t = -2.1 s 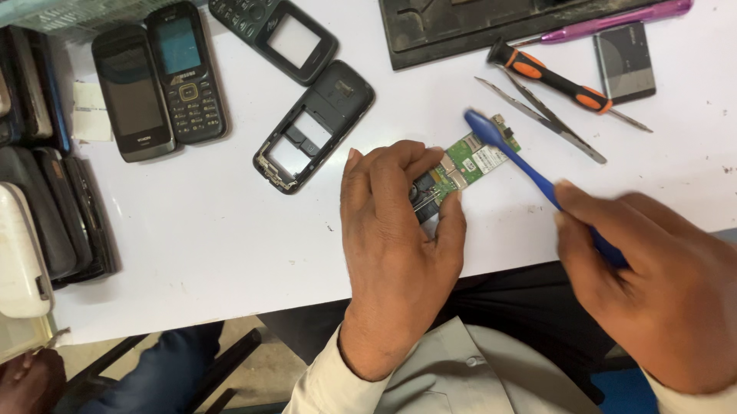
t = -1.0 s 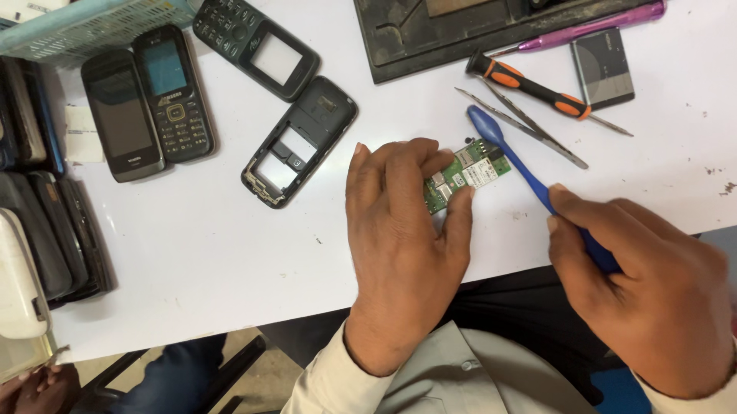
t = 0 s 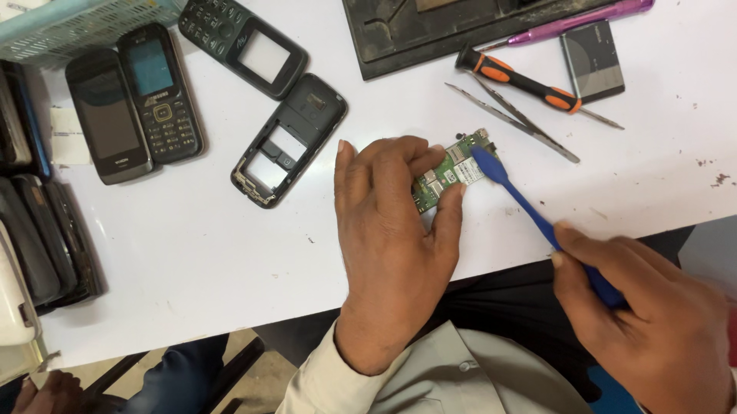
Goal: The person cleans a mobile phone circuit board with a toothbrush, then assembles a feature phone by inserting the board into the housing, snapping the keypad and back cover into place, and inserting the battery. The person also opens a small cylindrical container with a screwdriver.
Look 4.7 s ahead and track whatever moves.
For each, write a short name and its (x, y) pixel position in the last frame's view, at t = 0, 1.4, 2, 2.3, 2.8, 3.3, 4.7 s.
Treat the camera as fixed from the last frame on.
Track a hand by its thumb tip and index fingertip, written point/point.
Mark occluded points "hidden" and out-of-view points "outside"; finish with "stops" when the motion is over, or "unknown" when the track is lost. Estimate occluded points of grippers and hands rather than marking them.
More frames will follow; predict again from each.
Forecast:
blue toothbrush: (546, 228) (564, 232) (556, 245) (566, 242) (733, 2) (704, 15) (704, 15)
phone circuit board with screen: (443, 177) (443, 176) (437, 181) (439, 182) (420, 191) (420, 191) (412, 197)
black phone back housing: (289, 140) (289, 140) (289, 140) (289, 140) (289, 140) (289, 140) (305, 200)
left hand: (457, 188)/(427, 152) (454, 187)/(424, 151) (455, 191)/(420, 151) (457, 191)/(418, 142) (363, 251)/(292, 184) (263, 231)/(148, 149) (312, 263)/(219, 189)
right hand: (569, 269)/(577, 242) (575, 269)/(581, 235) (569, 273)/(576, 250) (580, 276)/(586, 247) outside (484, 198)/(456, 113) (411, 236)/(378, 169)

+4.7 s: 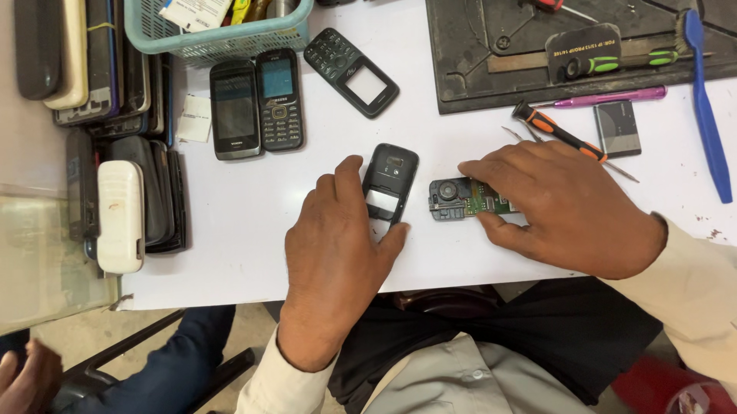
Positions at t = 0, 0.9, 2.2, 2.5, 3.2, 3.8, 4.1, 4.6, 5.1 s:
phone circuit board with screen: (481, 197) (506, 171) (486, 206) (471, 221) (474, 207) (504, 209) (515, 216) (509, 218) (470, 232)
black phone back housing: (386, 193) (404, 201) (442, 232) (442, 232) (442, 232) (442, 232) (442, 232) (467, 236) (453, 240)
left hand: (401, 232)/(355, 164) (390, 225)/(410, 179) (457, 234)/(428, 151) (458, 225)/(453, 181) (453, 210)/(443, 197) (451, 207)/(458, 180) (401, 240)/(415, 164) (457, 256)/(417, 187) (453, 262)/(395, 179)
right hand: (483, 220)/(467, 168) (501, 194)/(504, 128) (495, 235)/(490, 166) (493, 242)/(478, 183) (459, 244)/(477, 182) (504, 212)/(485, 196) (518, 215)/(492, 201) (495, 240)/(495, 207) (451, 262)/(451, 213)

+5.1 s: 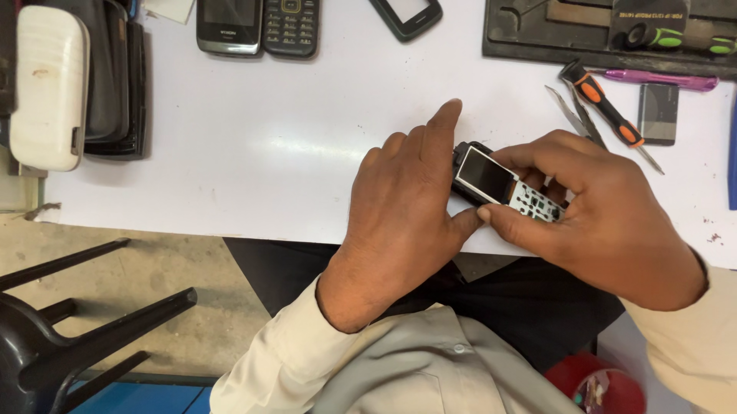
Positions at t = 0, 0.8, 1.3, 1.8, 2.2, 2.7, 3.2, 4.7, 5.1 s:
black phone back housing: (504, 193) (495, 190) (495, 190) (492, 187) (491, 188) (486, 183) (489, 181) (502, 177) (490, 184)
left hand: (492, 220)/(452, 104) (461, 209)/(445, 121) (464, 207)/(450, 154) (461, 202)/(450, 150) (458, 205)/(446, 149) (452, 198)/(444, 148) (453, 194)/(445, 143) (468, 186)/(466, 140) (458, 189)/(453, 136)
right hand: (490, 220)/(499, 164) (487, 220)/(502, 160) (491, 219)/(501, 156) (490, 219)/(496, 153) (491, 223)/(505, 155) (491, 214)/(504, 164) (529, 215)/(545, 173) (522, 230)/(545, 179) (509, 230)/(535, 181)

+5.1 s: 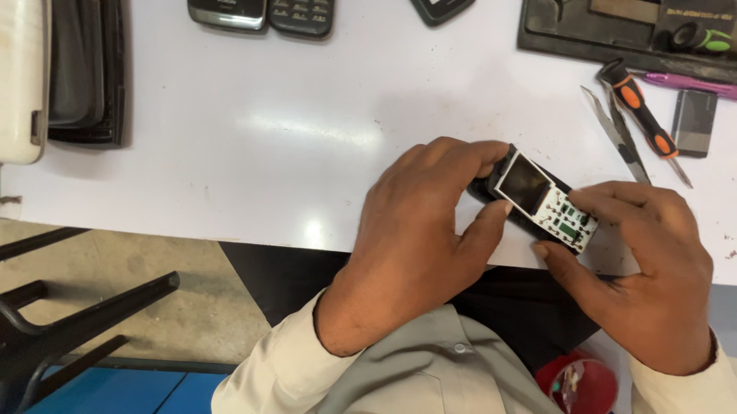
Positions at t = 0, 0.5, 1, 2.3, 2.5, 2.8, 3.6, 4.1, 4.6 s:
phone circuit board with screen: (546, 200) (523, 196) (513, 191) (626, 143) (618, 144) (587, 153) (571, 160) (572, 165) (580, 183)
black phone back housing: (533, 202) (515, 197) (507, 192) (623, 140) (616, 142) (587, 150) (570, 157) (572, 162) (578, 178)
left hand: (503, 211)/(504, 150) (460, 233)/(455, 196) (452, 237)/(429, 228) (627, 186)/(605, 170) (606, 179)/(600, 163) (605, 179)/(591, 166) (598, 221)/(574, 178) (593, 221)/(573, 181) (584, 214)/(582, 195)
right hand: (543, 250)/(579, 199) (537, 248)/(570, 197) (530, 245)/(561, 197) (617, 214)/(726, 151) (629, 245)/(702, 164) (639, 223)/(610, 189) (605, 228)/(594, 199) (603, 225)/(582, 206) (594, 234)/(584, 227)

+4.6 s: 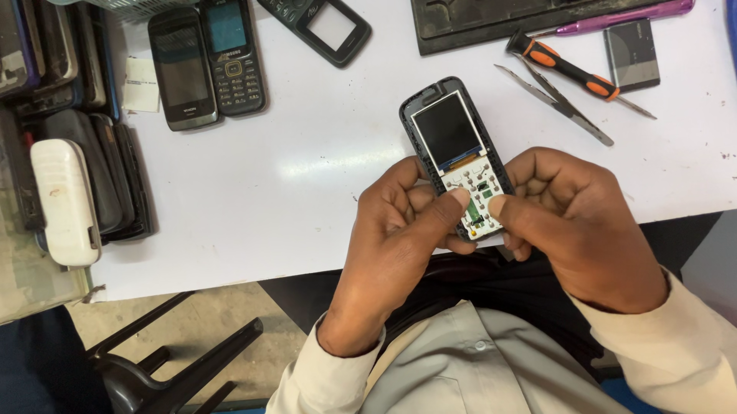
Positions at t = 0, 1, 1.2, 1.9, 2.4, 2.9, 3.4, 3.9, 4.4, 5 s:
phone circuit board with screen: (463, 164) (463, 167) (465, 169) (457, 205) (454, 210) (457, 233) (447, 185) (428, 164) (433, 157) (434, 147)
black phone back housing: (459, 161) (460, 160) (462, 162) (455, 197) (451, 202) (457, 226) (448, 179) (433, 161) (438, 155) (439, 146)
orange and black screwdriver: (575, 72) (575, 72) (575, 72) (575, 72) (575, 72) (575, 72) (575, 72) (573, 72) (665, 134) (603, 231)
left hand: (459, 192)/(468, 174) (459, 186)/(468, 177) (460, 191)/(468, 181) (404, 158)/(424, 138) (400, 166)/(416, 147) (427, 193)/(441, 174) (459, 182)/(420, 113) (429, 193)/(419, 94) (455, 187)/(423, 97) (451, 173)/(416, 90)
right hand: (494, 205)/(490, 199) (490, 190)/(490, 194) (493, 190)/(486, 185) (489, 224)/(490, 224) (491, 225)/(480, 213) (490, 210)/(479, 193) (492, 153)/(483, 154) (593, 102)/(606, 69) (613, 134)/(619, 127) (518, 187)/(525, 174)

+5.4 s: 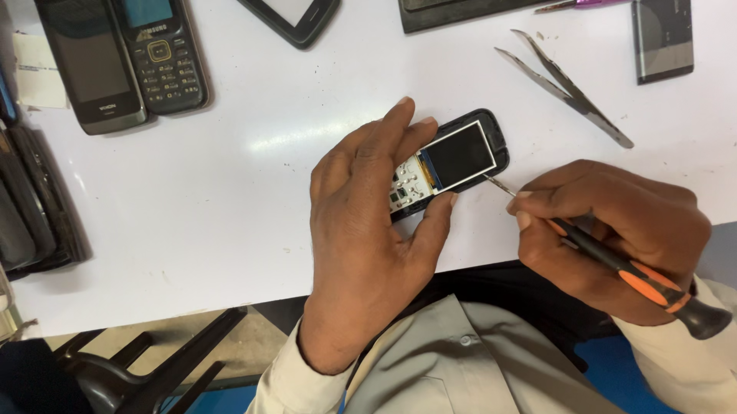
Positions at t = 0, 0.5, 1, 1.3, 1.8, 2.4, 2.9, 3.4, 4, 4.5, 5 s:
phone circuit board with screen: (430, 171) (433, 168) (432, 169) (435, 162) (469, 140) (454, 147) (453, 137) (470, 151) (467, 153) (476, 164) (535, 169)
black phone back housing: (436, 169) (441, 166) (439, 168) (441, 163) (474, 143) (458, 149) (457, 139) (472, 151) (472, 152) (478, 163) (535, 169)
orange and black screwdriver: (606, 254) (628, 242) (682, 254) (671, 240) (684, 240) (674, 266) (641, 263) (663, 249) (638, 258) (663, 259) (664, 261)
left hand: (450, 195)/(405, 103) (453, 196)/(410, 102) (438, 203)/(447, 107) (452, 192)/(383, 96) (491, 206)/(434, 77) (495, 223)/(430, 58) (488, 214)/(429, 52) (487, 236)/(460, 55) (480, 241)/(463, 59) (470, 260)/(495, 91) (483, 222)/(450, 108)
right hand: (517, 225)/(532, 207) (540, 202)/(559, 194) (576, 194)/(581, 186) (580, 196)/(588, 172) (584, 202)/(591, 176) (568, 222)/(577, 212) (542, 230)/(548, 210) (556, 219)/(554, 211) (543, 235)/(547, 224) (561, 227)/(554, 207) (569, 223)/(570, 203)

